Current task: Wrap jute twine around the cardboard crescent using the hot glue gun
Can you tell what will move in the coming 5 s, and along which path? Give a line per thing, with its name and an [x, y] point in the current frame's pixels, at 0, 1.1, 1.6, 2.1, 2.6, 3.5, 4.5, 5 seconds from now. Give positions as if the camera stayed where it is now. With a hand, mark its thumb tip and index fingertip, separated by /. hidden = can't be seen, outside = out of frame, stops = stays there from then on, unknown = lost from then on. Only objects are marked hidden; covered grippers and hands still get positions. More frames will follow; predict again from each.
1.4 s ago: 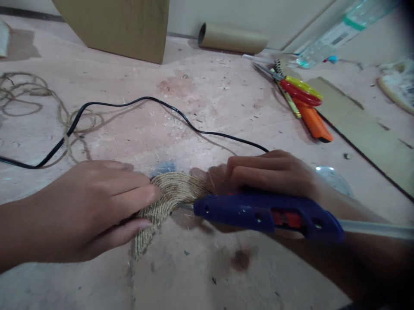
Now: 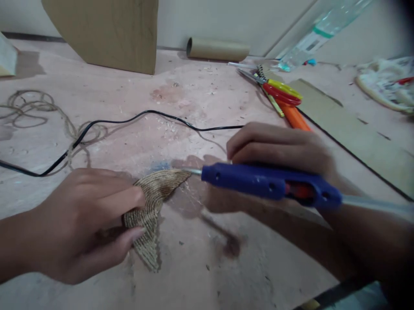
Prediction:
blue hot glue gun: [272, 184] [234, 217] [234, 215] [242, 196] [216, 127] [215, 124] stops
twine-wrapped cardboard crescent: [150, 202] [151, 206] [151, 207] [150, 205] [149, 207] [156, 235] [152, 226] [151, 225]
loose jute twine: [65, 123] [65, 123] [65, 123] [65, 123] [65, 123] [59, 129] [66, 135] [67, 135]
left hand: [140, 219]/[137, 223] [138, 212]/[154, 214] [137, 213]/[152, 215] [142, 212]/[152, 207] [113, 253]/[149, 239] [181, 185]/[164, 205] [165, 204]/[154, 214] [170, 200]/[150, 215]
right hand: [248, 191]/[234, 173] [213, 193]/[214, 199] [213, 194]/[217, 199] [207, 187]/[218, 182] [230, 129]/[212, 114] [170, 232]/[178, 218] [168, 222]/[174, 220] [160, 241]/[174, 226]

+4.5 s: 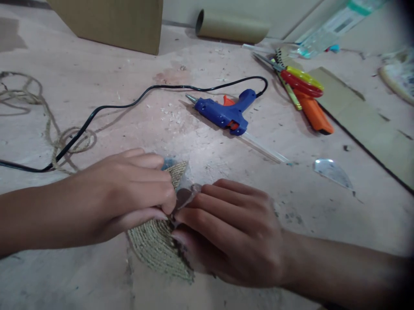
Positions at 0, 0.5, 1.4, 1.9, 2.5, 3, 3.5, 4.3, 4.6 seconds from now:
twine-wrapped cardboard crescent: [153, 232] [151, 232] [151, 232] [151, 231] [150, 234] [165, 248] [163, 267] [158, 263] [157, 264]
left hand: [168, 208]/[155, 218] [174, 205]/[150, 219] [173, 202]/[154, 216] [176, 200]/[154, 215] [174, 196]/[160, 207] [158, 212]/[133, 219] [165, 229]/[143, 241] [158, 217]/[142, 235] [157, 217]/[143, 234]
right hand: [172, 228]/[177, 224] [162, 250]/[177, 230] [162, 251]/[179, 232] [162, 250]/[176, 231] [169, 251]/[178, 252] [191, 274]/[216, 307] [182, 257]/[185, 241] [183, 248]/[180, 245] [183, 247]/[179, 245]

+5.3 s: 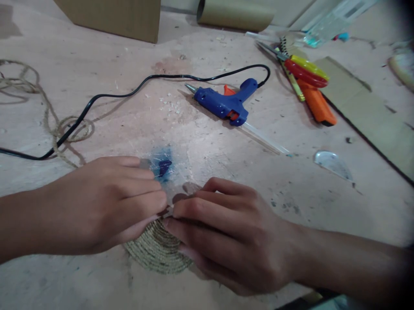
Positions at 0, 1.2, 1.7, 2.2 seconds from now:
twine-wrapped cardboard crescent: [157, 247] [172, 249] [176, 255] hidden
loose jute twine: [52, 114] [48, 113] [43, 111] hidden
left hand: [157, 205]/[140, 220] [158, 233]/[155, 233] [156, 238]/[193, 226] unknown
right hand: [182, 235]/[169, 227] [230, 182]/[244, 206] [225, 157]/[232, 193] [214, 161]/[225, 185]

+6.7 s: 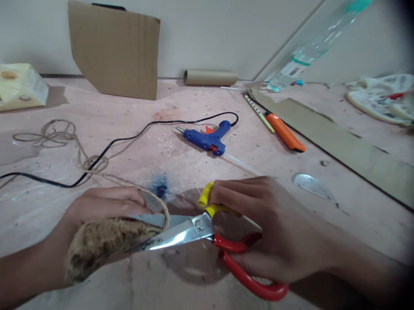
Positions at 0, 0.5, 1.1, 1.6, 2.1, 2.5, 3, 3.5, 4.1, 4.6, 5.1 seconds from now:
twine-wrapped cardboard crescent: [103, 239] [90, 257] [134, 226] [141, 211] [141, 209] [150, 206] [160, 206] [163, 207] [169, 212] [166, 213] [160, 212]
red and yellow scissors: [212, 227] [209, 238] [248, 145] [247, 128] [265, 124] [263, 121] [265, 122] stops
loose jute twine: [81, 155] [80, 155] [78, 150] [72, 139] stops
right hand: [213, 234]/[221, 224] [216, 263]/[226, 236] [233, 159]/[252, 159] [248, 137]/[260, 132] [262, 128]/[276, 124] [260, 128]/[270, 120] [260, 130]/[270, 122] [262, 128]/[268, 126] [264, 127]/[267, 127] [261, 130]/[269, 125] [263, 130]/[268, 125]

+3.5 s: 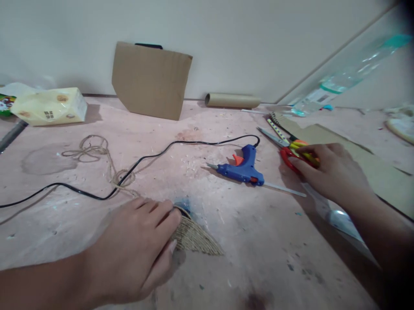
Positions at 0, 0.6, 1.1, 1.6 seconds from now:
left hand: [170, 237]/[177, 233] [167, 235]/[175, 226] [166, 249]/[176, 214] [152, 230]/[175, 216]

